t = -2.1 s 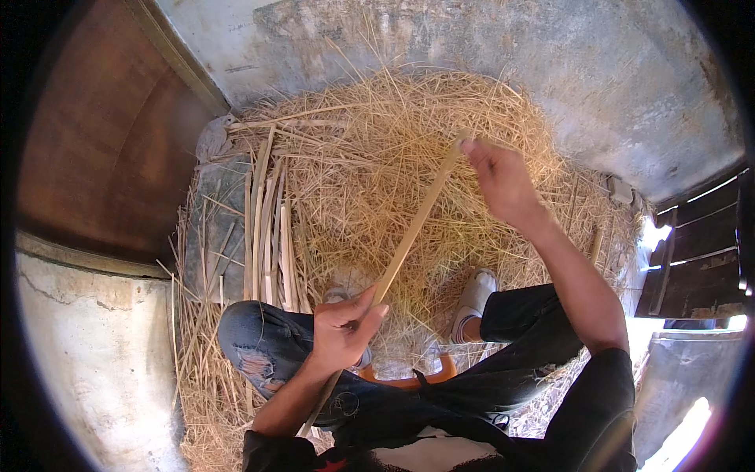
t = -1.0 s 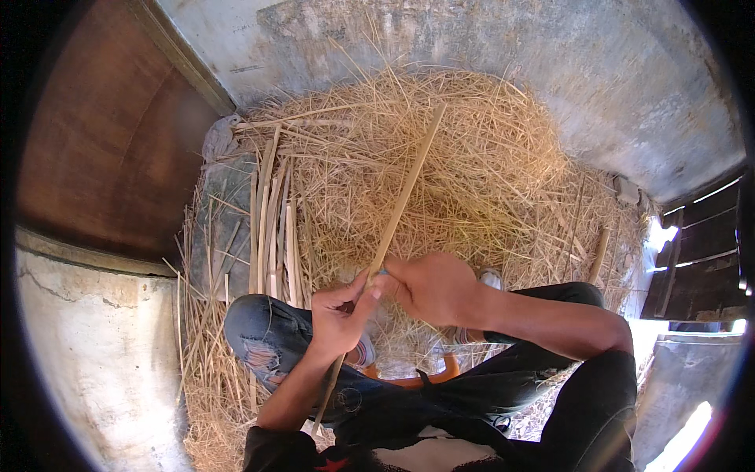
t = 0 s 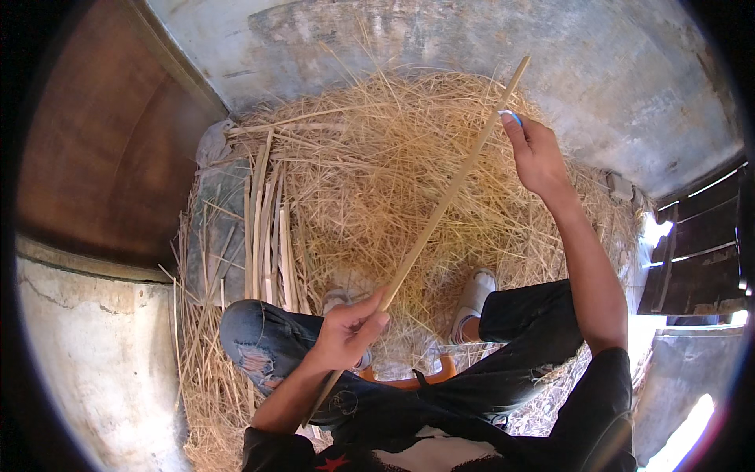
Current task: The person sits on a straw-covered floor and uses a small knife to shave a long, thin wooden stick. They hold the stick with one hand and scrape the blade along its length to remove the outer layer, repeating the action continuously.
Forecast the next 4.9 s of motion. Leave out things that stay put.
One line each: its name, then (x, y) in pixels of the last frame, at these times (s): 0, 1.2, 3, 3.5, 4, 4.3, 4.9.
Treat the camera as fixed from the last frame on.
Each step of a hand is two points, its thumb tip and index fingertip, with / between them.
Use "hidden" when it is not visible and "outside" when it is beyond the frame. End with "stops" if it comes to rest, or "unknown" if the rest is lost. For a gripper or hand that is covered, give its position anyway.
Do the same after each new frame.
long thin bamboo strip: (421, 241) (384, 234) (405, 210) stops
blue utility knife: (516, 120) (393, 253) (423, 218) (421, 215) (422, 215) (420, 216) (416, 221)
left hand: (382, 319)/(387, 287) (370, 305)/(369, 272) (372, 292)/(368, 272) (373, 291)/(367, 281) (342, 271)/(312, 242) (389, 296)/(375, 262) (351, 277)/(345, 267)
right hand: (503, 116)/(509, 137) (396, 239)/(405, 236) (393, 227)/(422, 239) (392, 225)/(425, 238) (393, 226)/(424, 238) (393, 228)/(418, 236) (393, 236)/(416, 243)

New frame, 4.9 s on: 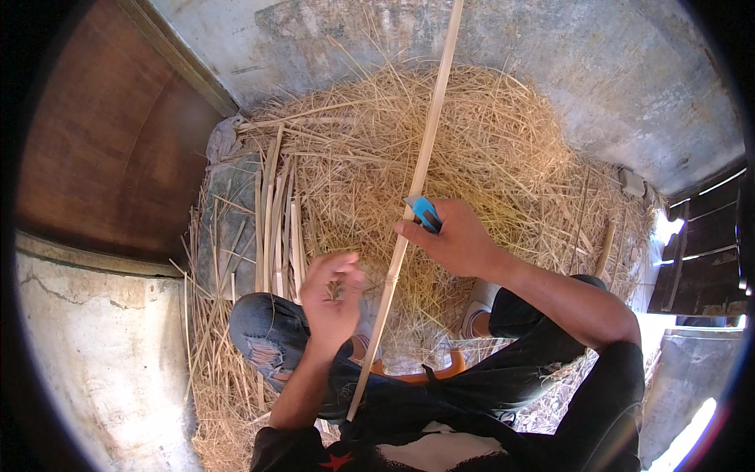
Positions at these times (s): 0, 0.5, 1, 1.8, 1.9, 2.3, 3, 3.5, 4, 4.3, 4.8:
long thin bamboo strip: (410, 206) (412, 207) (403, 213) (404, 229) (393, 231) (399, 233) (438, 231) (407, 228) (400, 237) (389, 225) (466, 249)
blue utility knife: (426, 215) (427, 215) (423, 219) (426, 185) (390, 272) (432, 162) (561, 102) (409, 265) (422, 214) (393, 261) (430, 220)
left hand: (360, 271)/(354, 261) (323, 262)/(312, 249) (394, 292)/(383, 255) (388, 303)/(383, 266) (384, 297)/(380, 261) (383, 304)/(379, 266) (397, 314)/(409, 280) (384, 295)/(396, 264) (379, 302)/(390, 271) (375, 296)/(381, 262) (396, 340)/(410, 307)
right hand: (402, 229)/(426, 237) (401, 228)/(429, 237) (406, 226)/(422, 231) (416, 204)/(436, 202) (388, 270)/(409, 256) (435, 169)/(447, 174) (554, 104)/(557, 106) (402, 274)/(419, 266) (409, 232)/(428, 236) (388, 269)/(407, 260) (595, 109)/(587, 134)

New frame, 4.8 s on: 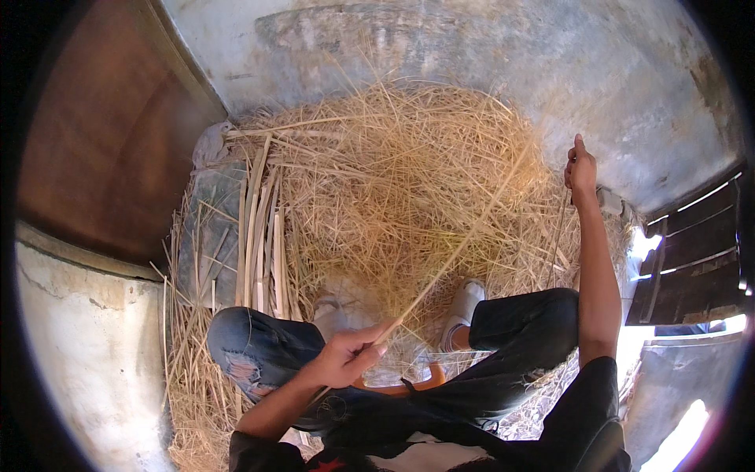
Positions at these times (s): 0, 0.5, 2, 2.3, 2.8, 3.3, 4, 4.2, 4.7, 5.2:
long thin bamboo strip: (449, 262) (414, 240) (446, 251) (448, 259) (412, 255) (385, 243) (376, 245) (379, 238) (380, 261) (383, 253)
blue utility knife: (417, 233) (454, 194) (562, 152) (552, 132) (475, 158) (441, 196) (382, 259) (399, 237) (397, 261) (398, 267)
left hand: (381, 348)/(395, 317) (374, 323)/(383, 290) (387, 339)/(394, 305) (391, 341)/(396, 306) (377, 329)/(377, 295) (371, 314)/(367, 279) (369, 310)/(363, 276) (371, 304)/(364, 270) stops
right hand: (576, 132)/(567, 155) (445, 200)/(459, 207) (567, 126)/(555, 140) (546, 128)/(551, 148) (472, 164)/(474, 172) (411, 217)/(417, 219) (386, 251)/(398, 253) (385, 248)/(395, 248) (378, 265)/(399, 277) (377, 272)/(402, 282)

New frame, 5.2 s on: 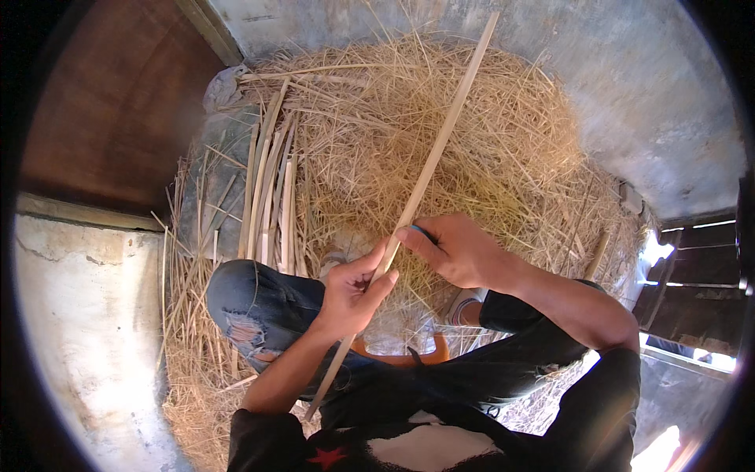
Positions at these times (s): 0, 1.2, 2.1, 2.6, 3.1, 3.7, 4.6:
long thin bamboo strip: (407, 216) (406, 200) (409, 203) (400, 208) (401, 206) (436, 203) (402, 206)
blue utility knife: (423, 234) (411, 243) (449, 174) (413, 199) (406, 239) (410, 232) (415, 222)
left hand: (392, 275)/(387, 234) (385, 276)/(383, 233) (384, 270)/(394, 234) (386, 268)/(394, 230) (384, 270)/(388, 231) (399, 281)/(406, 241) (389, 268)/(385, 230)
right hand: (401, 239)/(425, 251) (392, 255)/(416, 261) (439, 183)/(452, 189) (416, 209)/(431, 211) (392, 248)/(415, 245) (396, 268)/(446, 278) (410, 231)/(420, 230)

